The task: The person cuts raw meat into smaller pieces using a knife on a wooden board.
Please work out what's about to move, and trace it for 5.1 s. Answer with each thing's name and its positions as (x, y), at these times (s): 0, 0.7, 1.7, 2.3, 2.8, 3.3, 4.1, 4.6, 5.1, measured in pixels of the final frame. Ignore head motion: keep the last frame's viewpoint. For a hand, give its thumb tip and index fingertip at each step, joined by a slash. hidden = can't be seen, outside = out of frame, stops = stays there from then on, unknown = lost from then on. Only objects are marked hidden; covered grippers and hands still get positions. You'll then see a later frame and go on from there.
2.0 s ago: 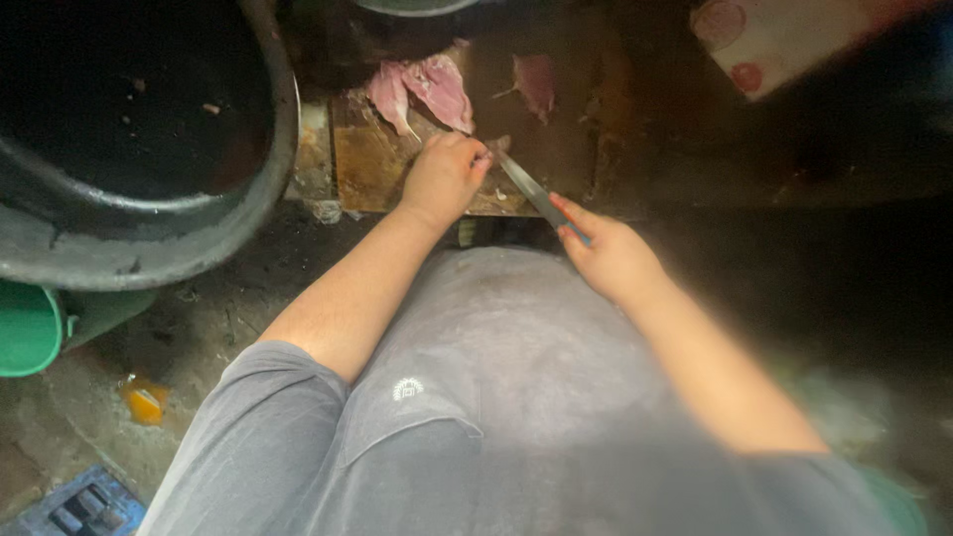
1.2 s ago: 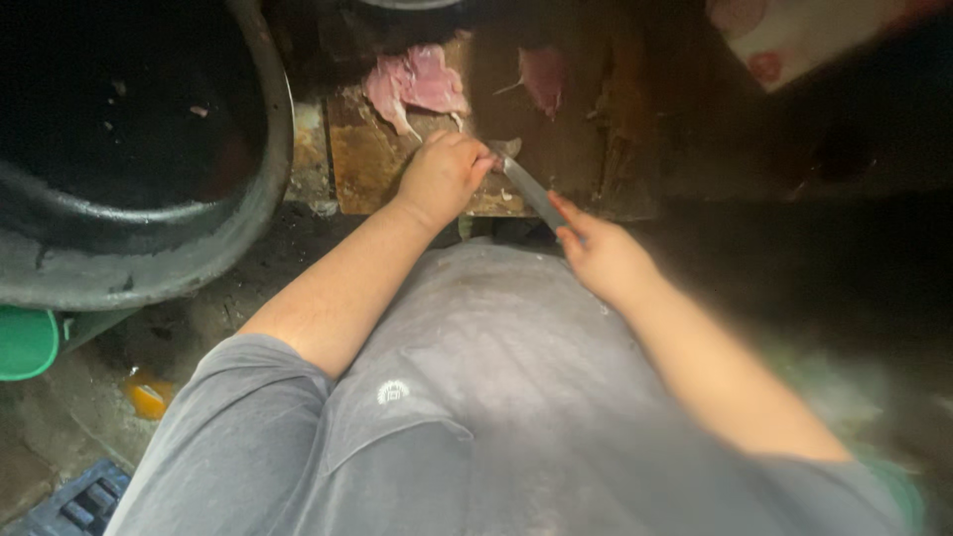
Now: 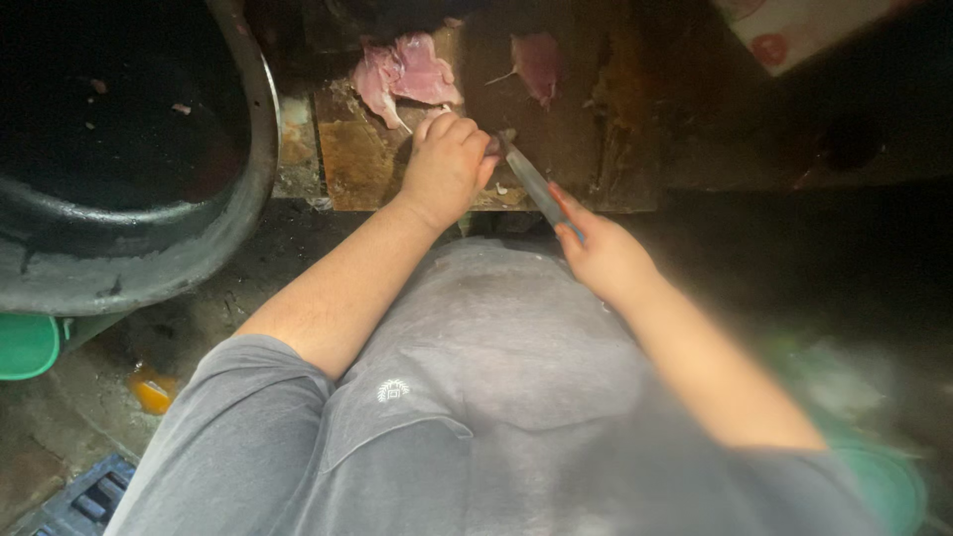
knife with blue handle: (538, 188) (544, 212) (602, 216) (608, 214) (539, 178) (509, 134) (566, 159) (527, 192) (484, 154)
small raw meat piece: (499, 143) (470, 136) hidden hidden hidden hidden hidden hidden hidden
dark pink raw meat piece: (536, 65) (536, 65) (536, 65) (521, 143) (501, 139) (499, 138) (487, 132) (479, 140) (483, 131)
left hand: (491, 165)/(485, 145) (457, 142)/(447, 135) outside (509, 157)/(528, 148) (485, 153)/(481, 131) (486, 158)/(483, 135) (476, 150)/(481, 126) (461, 160)/(456, 147) (461, 156)/(463, 153)
right hand: (551, 228)/(548, 179) (576, 258)/(565, 211) (613, 258)/(635, 211) (615, 262)/(636, 219) (554, 213)/(570, 214) (526, 178)/(542, 178) (572, 197)/(594, 195) (551, 234)/(550, 194) (508, 194)/(499, 150)

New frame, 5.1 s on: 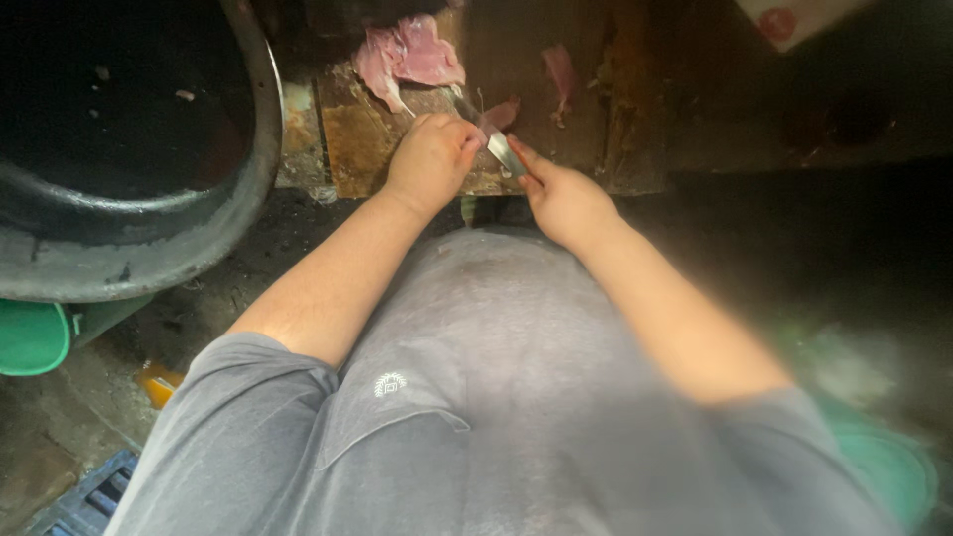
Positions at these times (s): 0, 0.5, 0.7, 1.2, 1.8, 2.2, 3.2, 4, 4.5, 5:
knife with blue handle: (497, 144) (537, 168) (535, 166) (505, 136) (540, 169) (514, 135) (541, 159) (580, 203) (620, 208) (639, 207)
dark pink raw meat piece: (496, 121) (498, 119) (496, 119) (490, 125) (499, 129) (494, 132) (498, 121) (520, 131) (550, 124) hidden
left hand: (474, 147)/(476, 143) (483, 138)/(476, 127) (482, 139)/(476, 129) (480, 139)/(476, 131) (494, 150)/(487, 126) (491, 148)/(485, 125) (499, 139)/(491, 124) (457, 148)/(443, 105) (532, 133)/(556, 124) unknown
right hand: (521, 185)/(512, 140) (561, 221)/(556, 175) (559, 216)/(553, 170) (523, 175)/(520, 129) (566, 220)/(562, 172) (531, 178)/(529, 131) (560, 201)/(558, 154) (611, 256)/(607, 211) (640, 265)/(644, 220) (649, 252)/(676, 206)

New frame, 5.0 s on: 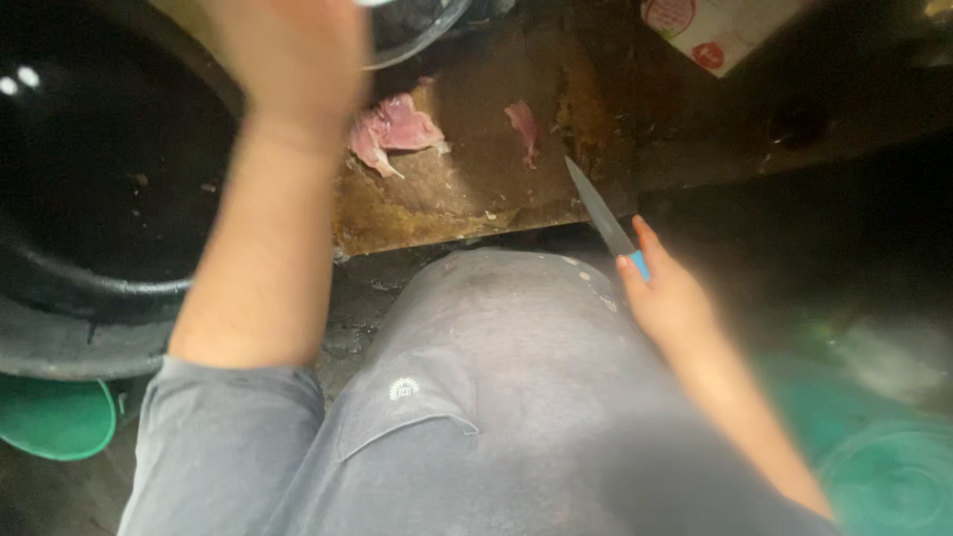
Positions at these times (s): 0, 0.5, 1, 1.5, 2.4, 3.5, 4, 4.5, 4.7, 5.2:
knife with blue handle: (606, 222) (609, 215) (519, 194) (492, 182) (524, 203) (588, 226) (577, 231) (583, 226) (580, 226) (588, 234)
thin raw meat strip: (523, 127) (518, 140) (467, 165) (465, 170) (482, 171) (469, 153) hidden hidden hidden hidden
large pink raw meat slab: (407, 124) (407, 124) (407, 124) (407, 124) (407, 124) (407, 124) (407, 124) (407, 124) (439, 135) (420, 155)
right hand: (621, 262)/(640, 217) (624, 257)/(640, 216) (557, 239)/(544, 202) (520, 218)/(507, 180) (547, 243)/(540, 201) (603, 271)/(610, 229) (597, 274)/(601, 231) (599, 270)/(604, 227) (598, 270)/(602, 228) (603, 276)/(609, 234)

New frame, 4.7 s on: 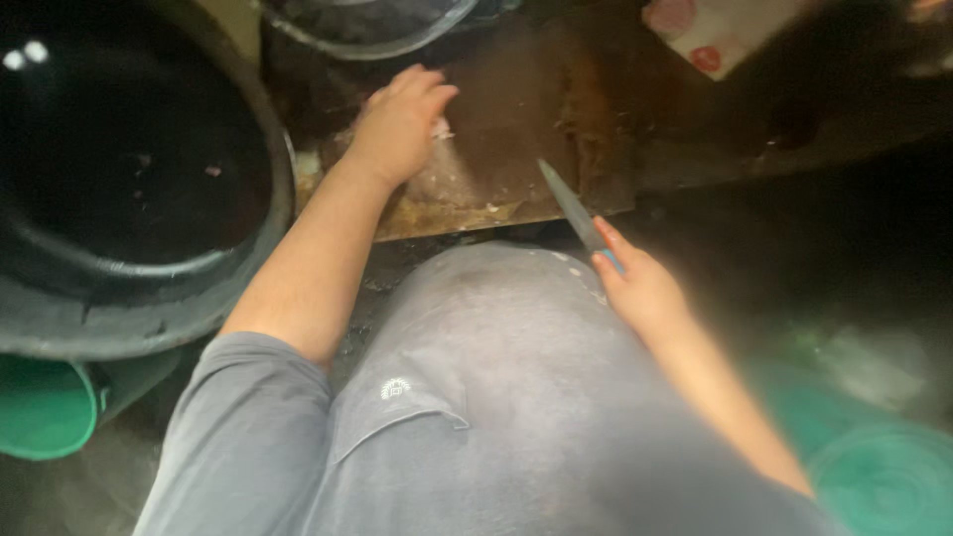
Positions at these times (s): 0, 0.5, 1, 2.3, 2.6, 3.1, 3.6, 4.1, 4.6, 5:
knife with blue handle: (578, 216) (586, 224) (582, 205) (496, 146) (515, 170) (534, 166) (523, 177) (483, 151) (455, 138) (528, 185)
large pink raw meat slab: (439, 127) (421, 148) (483, 139) (474, 131) (474, 151) (485, 172) (484, 173) (453, 147) (465, 159) (456, 154)
left hand: (431, 114)/(447, 86) (425, 152)/(412, 138) (467, 147)/(463, 129) (458, 139)/(446, 114) (454, 153)/(453, 114) (471, 180)/(473, 156) (481, 181)/(487, 172) (444, 157)/(447, 147) (445, 165)/(461, 155) (428, 164)/(431, 142)
right hand: (596, 258)/(600, 218) (601, 265)/(606, 224) (592, 244)/(602, 217) (529, 207)/(518, 159) (535, 215)/(529, 169) (561, 221)/(551, 180) (563, 226)/(543, 187) (526, 197)/(503, 155) (495, 179)/(473, 137) (560, 230)/(547, 185)

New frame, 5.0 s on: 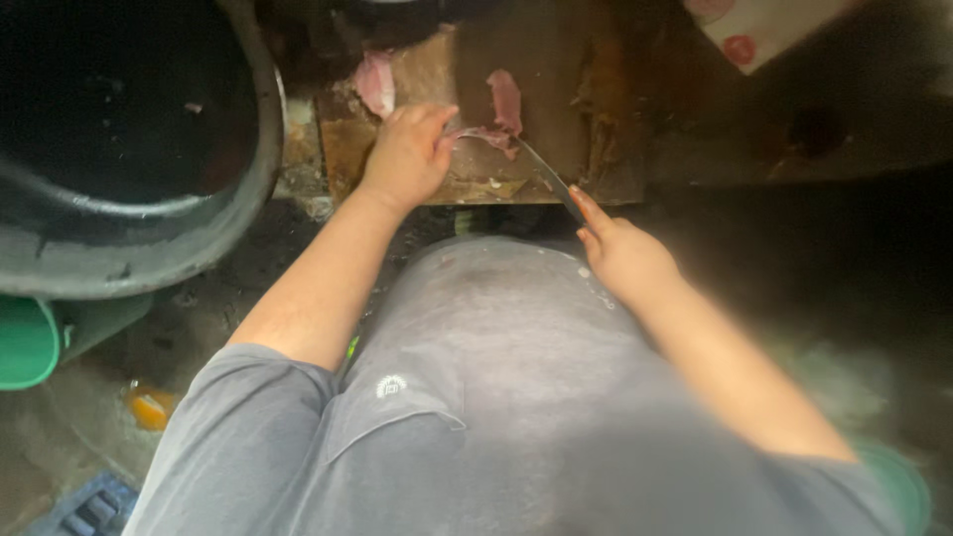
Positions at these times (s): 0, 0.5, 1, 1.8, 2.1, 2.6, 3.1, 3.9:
knife with blue handle: (554, 182) (473, 125) (521, 157) (503, 147) (484, 142) (508, 162) (463, 134) (461, 148)
large pink raw meat slab: (479, 136) (453, 141) (477, 148) (458, 133) (459, 131) (456, 143) (451, 136) (453, 152)
left hand: (448, 142)/(454, 118) (449, 153)/(455, 143) (470, 154)/(471, 143) (447, 141)/(443, 133) (450, 141)/(452, 132) (435, 149)/(433, 138) (449, 150)/(446, 142) (453, 164)/(447, 161)
right hand: (581, 235)/(574, 185) (517, 188)/(497, 139) (552, 213)/(542, 164) (543, 205)/(522, 159) (538, 195)/(501, 149) (547, 215)/(531, 166) (504, 189)/(486, 138) (508, 199)/(487, 154)

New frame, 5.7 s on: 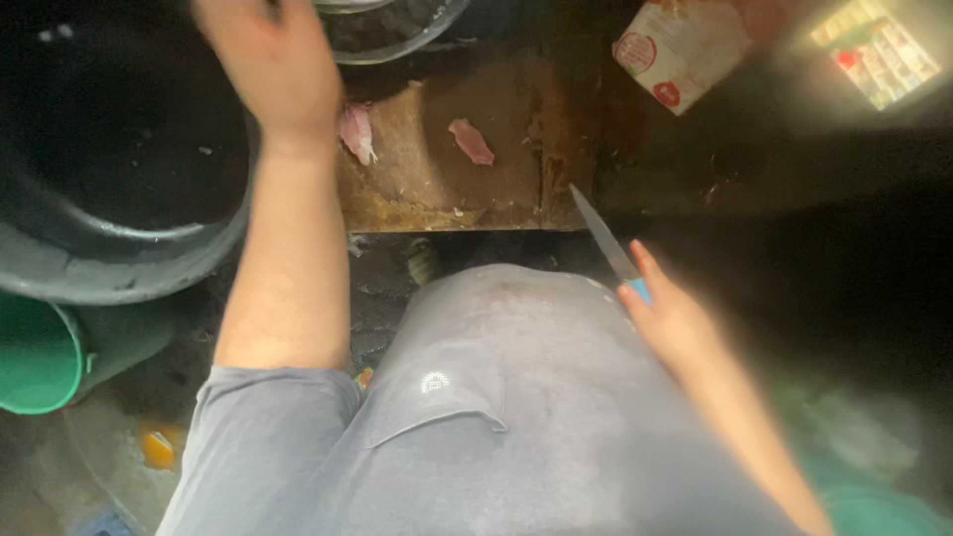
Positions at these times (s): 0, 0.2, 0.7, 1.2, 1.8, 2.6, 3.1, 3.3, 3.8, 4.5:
knife with blue handle: (614, 250) (621, 254) (627, 235) (600, 195) (545, 189) (554, 204) (555, 197) (553, 190) (554, 209) (564, 186)
oblong raw meat strip: (472, 141) (472, 141) (549, 172) (515, 156) (522, 156) (523, 156) (521, 157) (523, 157) (526, 160) (516, 147)
left hand: (319, 13)/outside (460, 121)/(470, 102) (527, 177)/(524, 164) (484, 175)/(494, 157) (496, 170)/(496, 164) (480, 158)/(487, 140) (508, 169)/(503, 161) (506, 168)/(502, 163) (488, 145)/(486, 132) (507, 161)/(506, 146)
right hand: (619, 291)/(637, 240) (628, 295)/(643, 260) (630, 280)/(641, 266) (617, 243)/(617, 208) (579, 229)/(567, 195) (595, 245)/(583, 211) (586, 238)/(577, 202) (576, 224)/(567, 186) (581, 243)/(570, 206) (593, 227)/(581, 189)

